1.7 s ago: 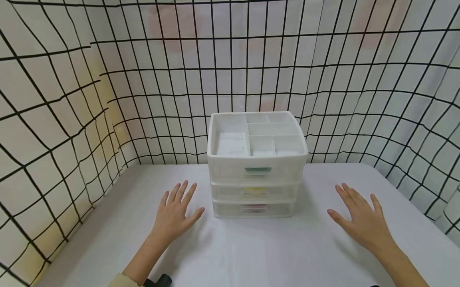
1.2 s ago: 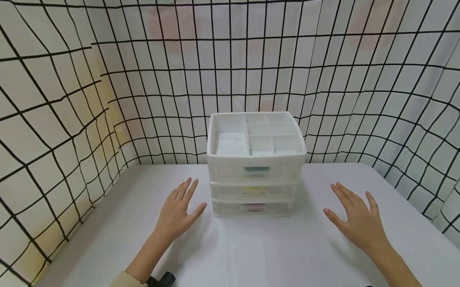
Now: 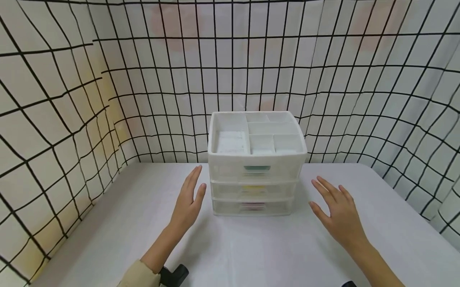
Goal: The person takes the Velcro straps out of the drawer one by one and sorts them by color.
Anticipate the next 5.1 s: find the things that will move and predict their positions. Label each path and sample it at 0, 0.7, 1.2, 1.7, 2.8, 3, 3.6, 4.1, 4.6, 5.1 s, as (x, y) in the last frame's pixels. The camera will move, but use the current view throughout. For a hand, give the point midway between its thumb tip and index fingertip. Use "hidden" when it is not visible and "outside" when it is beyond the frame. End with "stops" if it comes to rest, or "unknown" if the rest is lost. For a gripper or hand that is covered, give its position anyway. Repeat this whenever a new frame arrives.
left hand: (207, 175) (210, 168) (210, 159) (213, 153) (219, 143) stops
right hand: (313, 191) (307, 190) (298, 188) (290, 181) (272, 170) (269, 167) (266, 165) (267, 164) (266, 167) (267, 171)

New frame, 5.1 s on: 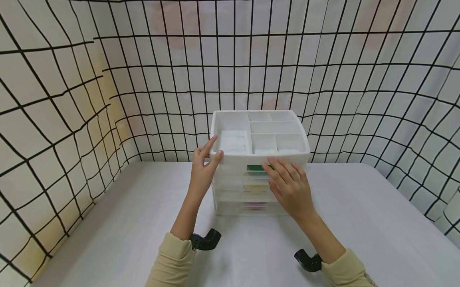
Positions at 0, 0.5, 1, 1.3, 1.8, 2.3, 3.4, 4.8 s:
clear plastic drawer: (259, 173) (260, 176) (260, 179) (260, 181) (260, 184) (262, 189) (264, 196) (263, 198)
right hand: (270, 171) (270, 176) (271, 178) (272, 181) (273, 187) (275, 194) (276, 206) (277, 197)

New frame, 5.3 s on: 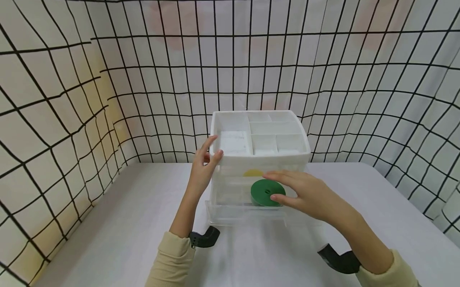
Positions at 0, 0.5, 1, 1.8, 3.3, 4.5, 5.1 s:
green Velcro strap roll: (268, 192) (268, 192) (266, 193) (270, 191) (296, 183) (335, 178) (345, 176)
right hand: (271, 187) (263, 193) (261, 194) (264, 193) (292, 186) (332, 180) (340, 175)

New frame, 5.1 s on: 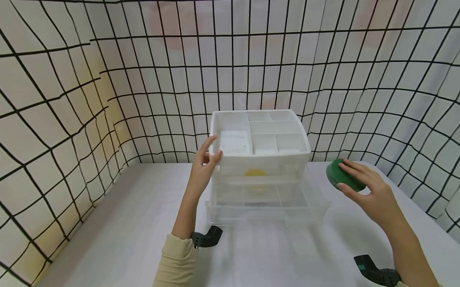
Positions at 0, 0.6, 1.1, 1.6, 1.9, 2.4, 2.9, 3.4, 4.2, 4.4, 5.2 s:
green Velcro strap roll: (346, 175) (347, 177) (344, 189) (346, 200) (347, 204) stops
right hand: (341, 175) (341, 175) (340, 185) (341, 196) (342, 201) (341, 202) (333, 199) (328, 183) (323, 197) (308, 211) (291, 217)

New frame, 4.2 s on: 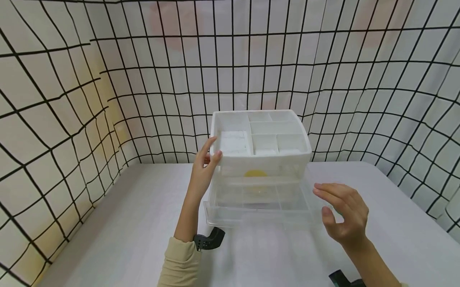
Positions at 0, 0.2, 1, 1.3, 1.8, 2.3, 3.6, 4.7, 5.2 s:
clear plastic drawer: (263, 200) (263, 200) (263, 200) (263, 198) (261, 195) (259, 189) (259, 178) (259, 169) (259, 169)
right hand: (324, 197) (309, 211) (292, 217) (291, 210) (287, 206) (287, 199) (283, 183) (274, 180) (262, 187)

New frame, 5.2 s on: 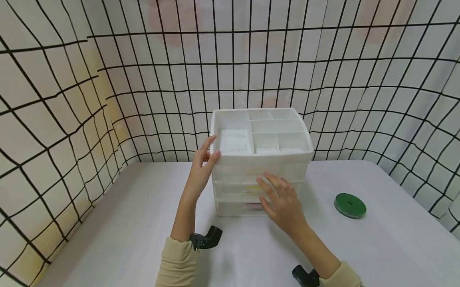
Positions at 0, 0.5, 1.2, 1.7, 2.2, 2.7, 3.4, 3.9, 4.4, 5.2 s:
clear plastic drawer: (257, 191) (257, 191) (257, 191) (257, 191) (258, 193) (259, 198) (262, 204) (262, 209) (263, 213) (263, 215)
right hand: (263, 187) (259, 189) (262, 186) (263, 183) (264, 186) (261, 196) (263, 208) (264, 218) (265, 224) (266, 228)

